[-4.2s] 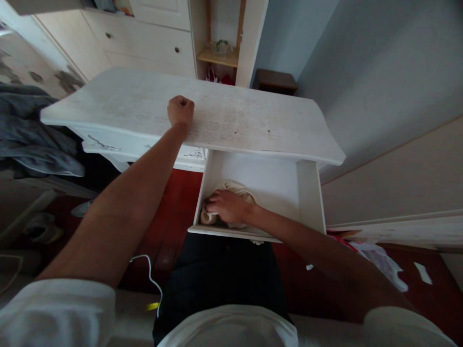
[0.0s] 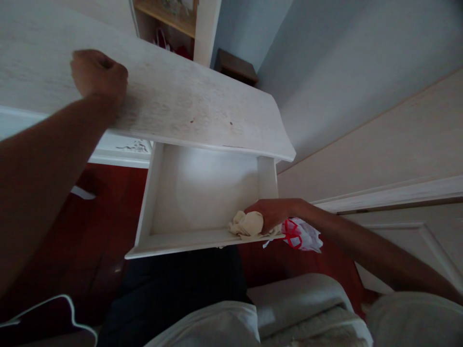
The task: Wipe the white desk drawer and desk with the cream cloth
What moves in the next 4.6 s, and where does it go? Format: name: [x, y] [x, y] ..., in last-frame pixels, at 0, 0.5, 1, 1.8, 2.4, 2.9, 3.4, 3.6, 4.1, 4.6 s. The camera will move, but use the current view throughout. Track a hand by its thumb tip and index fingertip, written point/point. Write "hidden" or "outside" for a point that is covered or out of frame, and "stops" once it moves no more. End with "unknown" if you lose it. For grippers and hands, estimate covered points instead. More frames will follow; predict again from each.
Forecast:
cream cloth: [248, 224] [245, 178] [251, 178] [251, 180] [264, 190] [265, 213] [280, 96] [231, 118] [235, 115] [245, 121]
right hand: [261, 235]/[246, 225] [248, 174]/[243, 172] [253, 170]/[251, 169] [254, 172]/[250, 169] [277, 189]/[269, 178] [277, 216]/[274, 208] [298, 95]/[315, 86] [242, 121]/[240, 114] [241, 146]/[237, 115] [262, 236]/[252, 237]

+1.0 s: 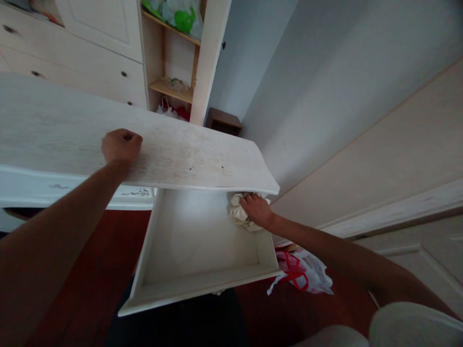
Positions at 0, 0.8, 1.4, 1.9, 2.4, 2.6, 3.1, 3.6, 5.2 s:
cream cloth: [245, 212] [244, 215] [256, 223] [259, 247] [256, 148] [222, 163] [225, 162] [234, 165] [234, 165]
white desk drawer: [204, 245] [204, 245] [204, 245] [204, 245] [204, 245] [204, 245] [204, 245] [204, 245] [217, 234]
right hand: [246, 205]/[243, 203] [246, 207]/[243, 204] [269, 221]/[260, 211] [272, 250]/[268, 241] [270, 148]/[280, 142] [231, 165]/[229, 160] [232, 185]/[227, 162] [259, 273]/[251, 277] [230, 266]/[220, 271]

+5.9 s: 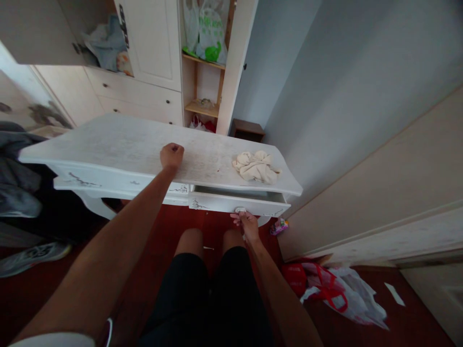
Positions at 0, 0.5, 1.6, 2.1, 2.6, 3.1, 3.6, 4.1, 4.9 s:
cream cloth: [255, 167] [255, 167] [255, 167] [255, 167] [255, 167] [255, 167] [257, 166] [255, 194] [224, 203]
white desk drawer: [239, 201] [239, 197] [248, 187] stops
left hand: [180, 149]/[182, 150] [180, 149]/[182, 151] [180, 149]/[182, 151] [180, 150]/[181, 152] [178, 148]/[179, 149] [182, 149]/[184, 150] [270, 176]/[267, 152] [257, 203]/[260, 181] [226, 205]/[223, 194]
right hand: [239, 210]/[235, 213] [239, 196]/[236, 201] [253, 197]/[259, 195] [289, 159]/[292, 160] [277, 163]/[281, 160] [278, 160]/[278, 162] stops

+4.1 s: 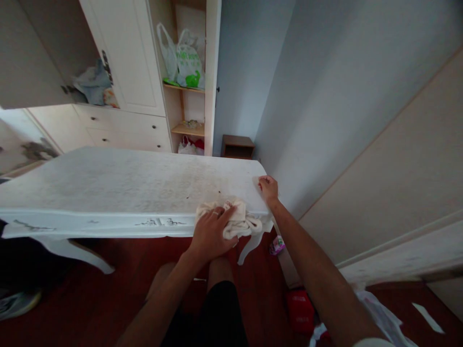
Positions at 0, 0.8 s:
cream cloth: [231, 220] [205, 231]
left hand: [232, 233]/[234, 207] [205, 234]/[200, 221]

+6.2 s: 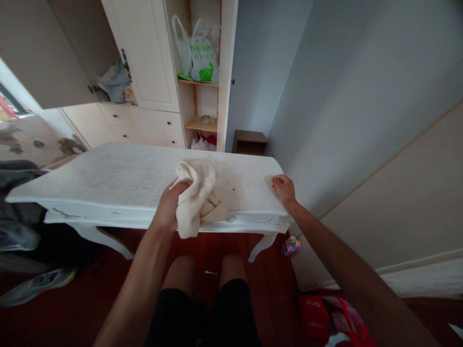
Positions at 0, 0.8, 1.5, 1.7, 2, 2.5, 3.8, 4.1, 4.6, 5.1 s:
cream cloth: [198, 196] [208, 179] [213, 172] [216, 175] [218, 176] [214, 175] stops
white desk drawer: [231, 219] [231, 219] [231, 219] [231, 219] [231, 219] [231, 219] [231, 219] [231, 219] [232, 218] [230, 230]
left hand: [191, 184]/[190, 186] [214, 181]/[212, 179] [225, 173]/[224, 168] [232, 181]/[227, 173] [213, 168]/[215, 166] [161, 168]/[162, 173] [158, 169]/[158, 173] stops

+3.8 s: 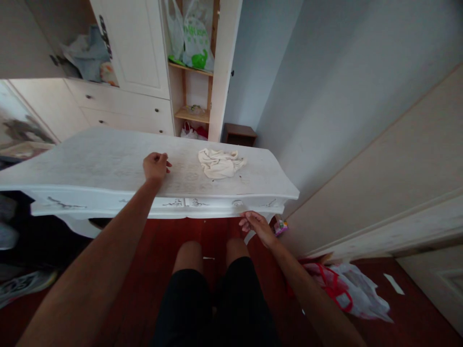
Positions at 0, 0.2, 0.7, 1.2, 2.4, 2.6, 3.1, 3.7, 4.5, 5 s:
white desk drawer: [235, 204] [235, 204] [236, 204] [237, 214] [238, 239] [238, 239] [242, 240] [238, 243] [239, 249] [239, 249]
right hand: [247, 214]/[241, 217] [242, 205]/[237, 211] [239, 200]/[236, 206] [244, 219]/[240, 227] [251, 270]/[243, 282] [247, 276]/[241, 285] [251, 281]/[245, 289] [250, 283]/[241, 293] [244, 199]/[241, 192] [212, 179]/[210, 150]

